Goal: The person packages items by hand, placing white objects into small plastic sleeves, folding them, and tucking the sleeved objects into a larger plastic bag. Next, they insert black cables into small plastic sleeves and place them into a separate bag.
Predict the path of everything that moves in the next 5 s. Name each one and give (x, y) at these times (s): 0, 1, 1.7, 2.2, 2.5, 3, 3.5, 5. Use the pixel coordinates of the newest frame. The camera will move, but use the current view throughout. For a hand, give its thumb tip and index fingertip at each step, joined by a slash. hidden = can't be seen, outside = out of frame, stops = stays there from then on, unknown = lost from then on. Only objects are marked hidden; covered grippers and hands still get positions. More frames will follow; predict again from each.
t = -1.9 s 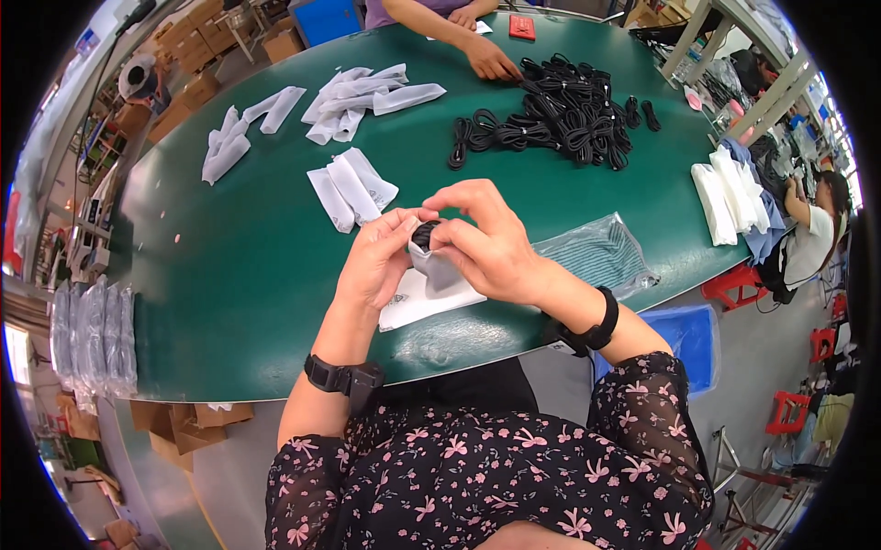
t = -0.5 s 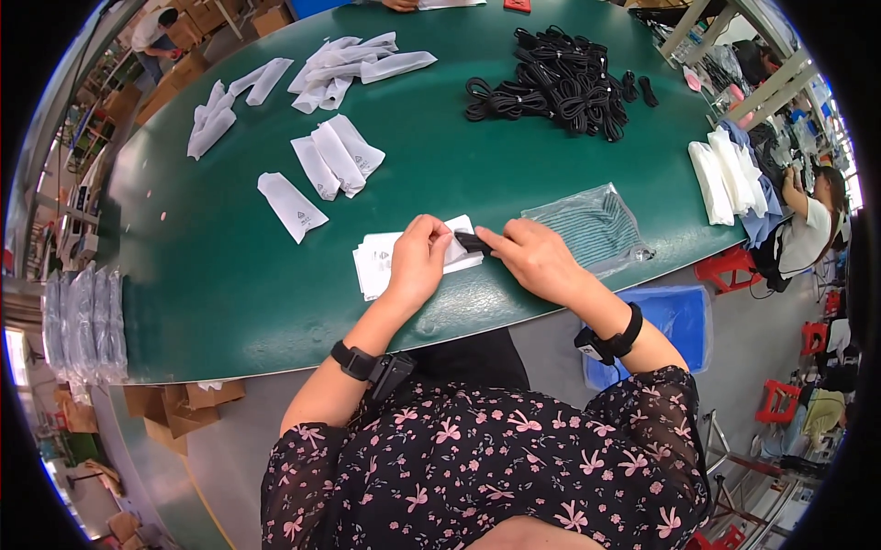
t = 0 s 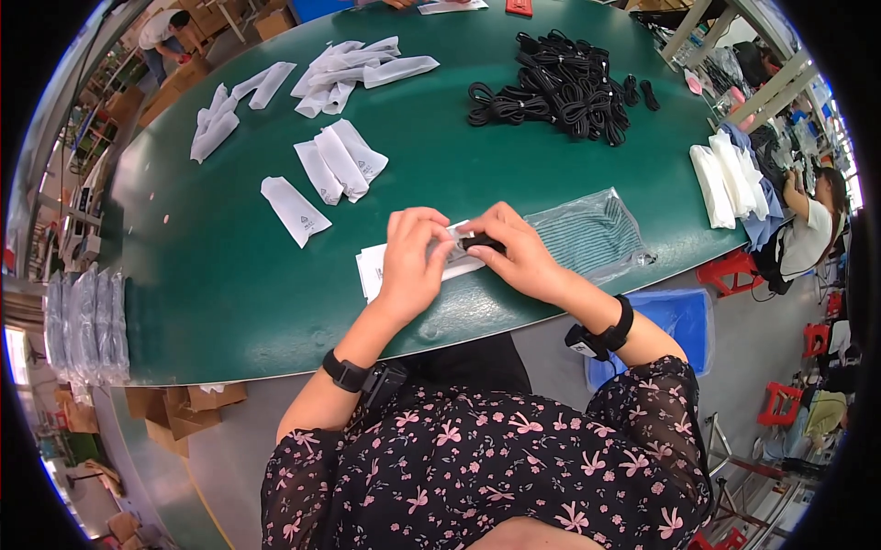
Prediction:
white plastic sleeve: (447, 254) (313, 177) stops
white plastic sleeve: hidden (404, 263) (411, 242) (446, 255) (366, 169) (343, 154) (343, 154) hidden
white plastic sleeve: hidden hidden hidden hidden (408, 263) (408, 263) (455, 252) (355, 173)
coiled black cable: hidden (501, 173) (501, 263) (465, 248) hidden hidden hidden hidden
coiled black cable: hidden hidden hidden hidden (483, 113) (484, 129) (484, 242) hidden
coiled black cable: hidden hidden hidden hidden hidden hidden (491, 110) (466, 162)
left hand: (448, 245)/(445, 243) (460, 250)/(455, 246) (458, 252)/(456, 250) (445, 234)/(439, 231) (329, 142)/(346, 141) (463, 250)/(457, 244) (452, 239)/(450, 239) (466, 247)/(459, 238)
right hand: (468, 250)/(467, 227) (503, 189)/(502, 155) (491, 254)/(487, 245) (461, 238)/(461, 230) (489, 133)/(493, 116) (495, 148)/(494, 132) (510, 252)/(498, 228) (480, 168)/(482, 155)

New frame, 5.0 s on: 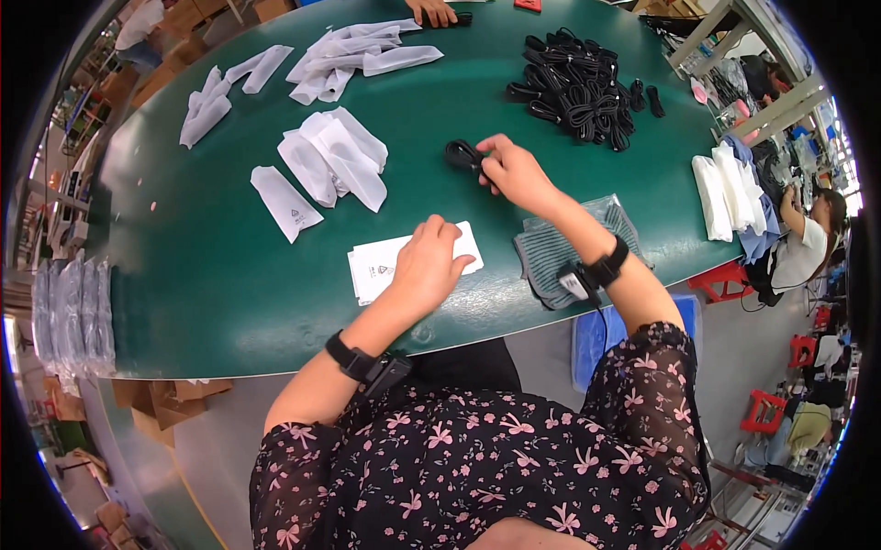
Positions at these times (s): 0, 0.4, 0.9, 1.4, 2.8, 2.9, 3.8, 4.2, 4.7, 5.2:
white plastic sleeve: (392, 263) (404, 261) (456, 255) (343, 154) (345, 159) (345, 159) hidden hidden hidden hidden
white plastic sleeve: hidden hidden hidden (415, 262) (457, 245) (464, 236) (341, 161) stops
coiled black cable: (468, 158) (491, 232) (496, 243) hidden hidden hidden hidden hidden hidden hidden
coiled black cable: hidden hidden hidden hidden (493, 220) (472, 205) hidden hidden hidden hidden
left hand: (463, 247)/(456, 237) (454, 244)/(449, 242) (463, 238)/(458, 237) (337, 141)/(335, 132) (455, 225)/(448, 223) (451, 210)/(445, 212) (254, 301)/(228, 283) (277, 295)/(249, 275) (290, 307)/(267, 280) unknown
right hand: (482, 165)/(484, 151) (514, 245)/(500, 213) (489, 247)/(477, 224) (590, 120)/(586, 100) (477, 236)/(482, 209) (471, 220)/(478, 191) (358, 208)/(351, 204) unknown

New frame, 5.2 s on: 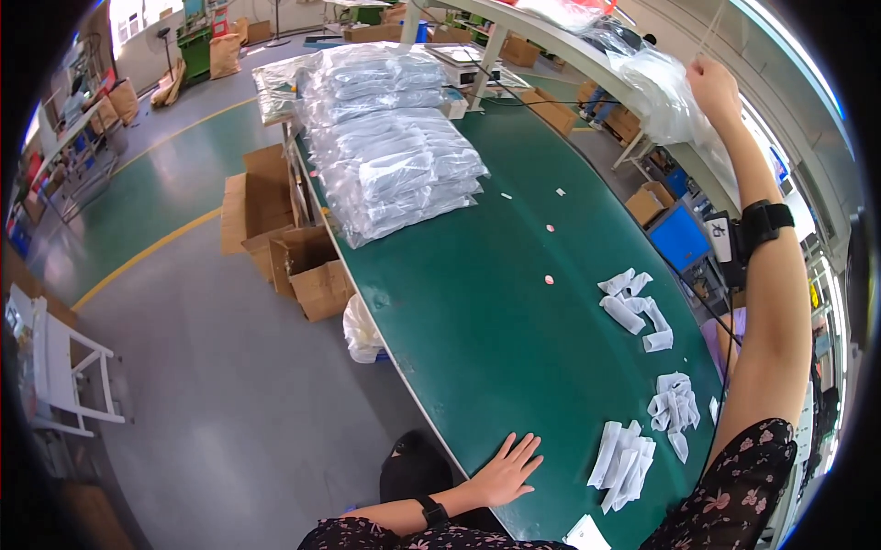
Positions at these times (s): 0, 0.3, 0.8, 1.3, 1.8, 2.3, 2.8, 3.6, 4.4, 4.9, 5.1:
large clear plastic bag: (663, 94) (677, 82) (572, 273) (493, 506) (480, 507) (430, 515) (479, 488) (516, 483) (529, 428) (519, 396) (543, 410)
right hand: (696, 58)/(700, 60) (720, 49)/(721, 51) (632, 332)/(640, 332) (540, 505)/(538, 503) (529, 505)/(522, 496) (507, 473)/(517, 483) (520, 478)/(525, 482) (571, 460)/(571, 455) (513, 426)/(543, 401) (615, 463)/(634, 445) (612, 439)/(631, 424)

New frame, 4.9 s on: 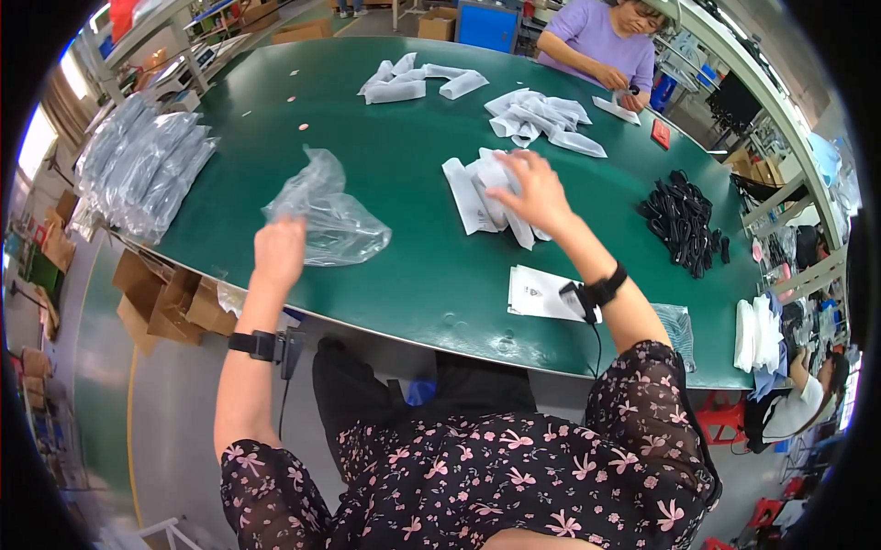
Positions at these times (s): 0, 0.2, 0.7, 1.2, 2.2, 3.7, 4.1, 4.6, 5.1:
large clear plastic bag: (328, 217) (253, 192) stops
white plastic sleeve: (465, 197) (465, 197) (465, 197) (385, 206) hidden hidden hidden hidden hidden
white plastic sleeve: (528, 196) (527, 198) (526, 201) (447, 226) (410, 252) (451, 305) stops
left hand: (300, 237)/(303, 227) (373, 254)/(373, 216) (530, 320)/(529, 273) (426, 270)/(406, 229) (408, 286)/(388, 239) (425, 321)/(423, 306) (424, 322)/(426, 295) stops
right hand: (488, 194)/(491, 163) (482, 184)/(497, 160) (508, 178)/(528, 156) (428, 193)/(457, 191) (431, 228)/(420, 232) (464, 270)/(456, 260) (468, 280)/(458, 277) (433, 217)/(413, 207) (455, 211)/(450, 207)

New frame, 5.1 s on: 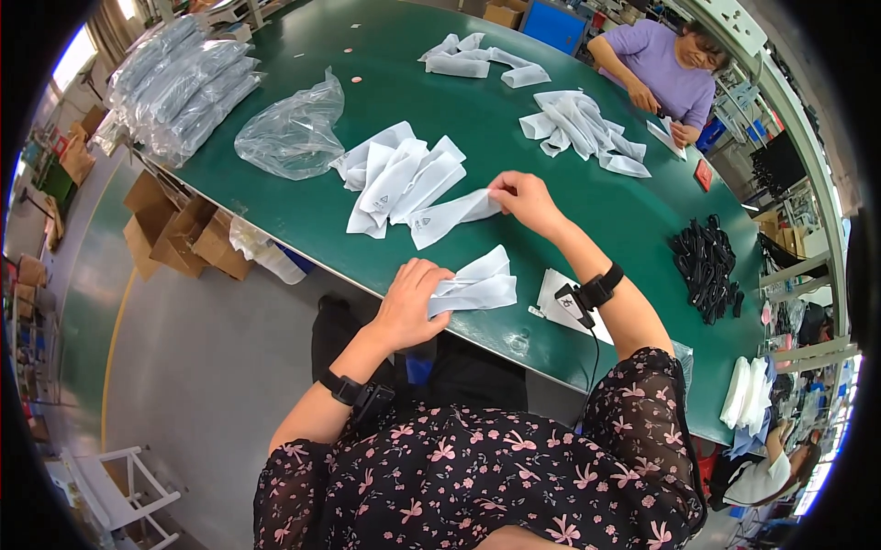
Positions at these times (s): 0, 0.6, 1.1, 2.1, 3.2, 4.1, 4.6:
left hand: (442, 309)/(450, 277) (445, 308)/(452, 276) (443, 302)/(450, 272) (437, 301)/(445, 258) (437, 296)/(443, 261) (441, 306)/(452, 263) (440, 296)/(447, 245)
right hand: (494, 199)/(489, 193) (491, 212)/(493, 208) (491, 243)/(483, 233) (473, 198)/(464, 193) (492, 232)/(485, 229) (458, 166)/(446, 157) (486, 237)/(491, 229)

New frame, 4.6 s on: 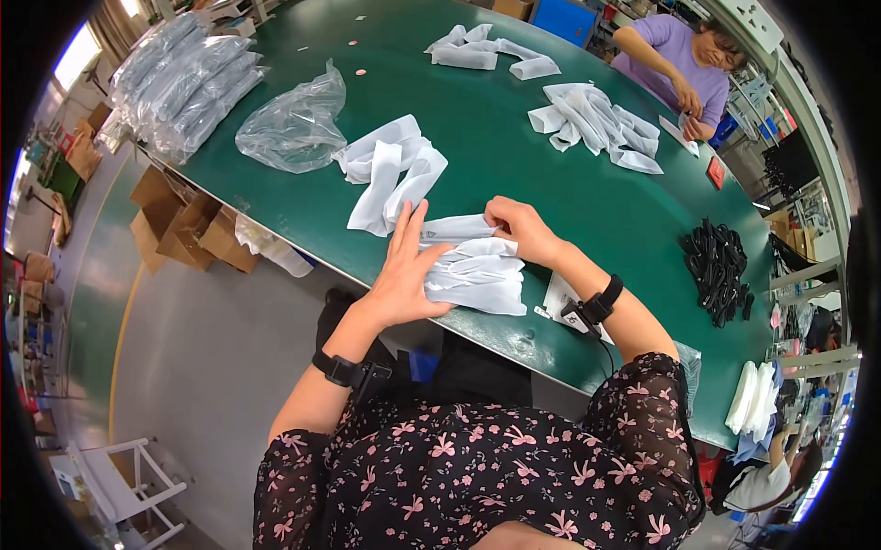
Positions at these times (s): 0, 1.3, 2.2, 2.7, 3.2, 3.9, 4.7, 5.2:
large clear plastic bag: (292, 125) (292, 125) (271, 143) (241, 164) (296, 176) (294, 147) (304, 153) (304, 153)
white plastic sleeve: (479, 298) (459, 276) (301, 141) (280, 170) (318, 152) (289, 116) (294, 123) (294, 123)
left hand: (445, 295)/(452, 242) (406, 269)/(385, 216) (268, 170)/(268, 156) (277, 200)/(271, 185) (286, 218)/(284, 218) (291, 217)/(285, 206) (437, 276)/(437, 250) (436, 286)/(432, 258)
right hand: (493, 233)/(498, 225) (480, 298)/(454, 233) (305, 165)/(319, 138) (289, 138)/(278, 143) (304, 162)/(307, 124) (302, 150)/(304, 105) (463, 197)/(464, 177) (483, 272)/(475, 265)

